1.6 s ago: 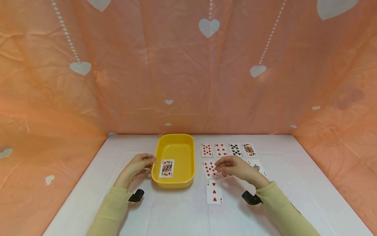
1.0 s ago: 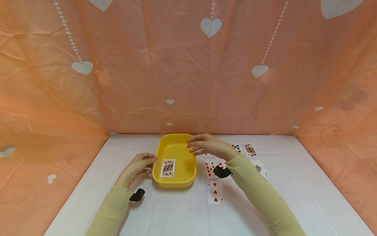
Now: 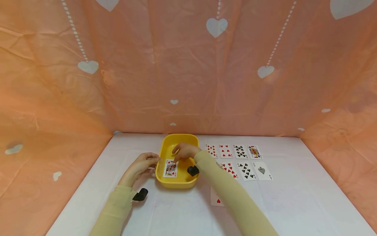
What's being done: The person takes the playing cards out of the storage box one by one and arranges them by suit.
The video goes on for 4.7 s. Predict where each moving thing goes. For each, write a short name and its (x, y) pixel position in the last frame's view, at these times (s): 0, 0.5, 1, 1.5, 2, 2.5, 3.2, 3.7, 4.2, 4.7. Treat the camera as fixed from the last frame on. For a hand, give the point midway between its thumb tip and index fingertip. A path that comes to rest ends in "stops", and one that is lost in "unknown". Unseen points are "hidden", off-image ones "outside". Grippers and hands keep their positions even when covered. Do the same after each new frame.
king of diamonds card: (171, 168) (172, 175) (175, 174) (176, 176) (178, 175) (170, 174) (171, 174) (172, 173) stops
right hand: (171, 158) (171, 166) (174, 167) (176, 168) (177, 164) (170, 163) (173, 169) (174, 168) (172, 166) (172, 165)

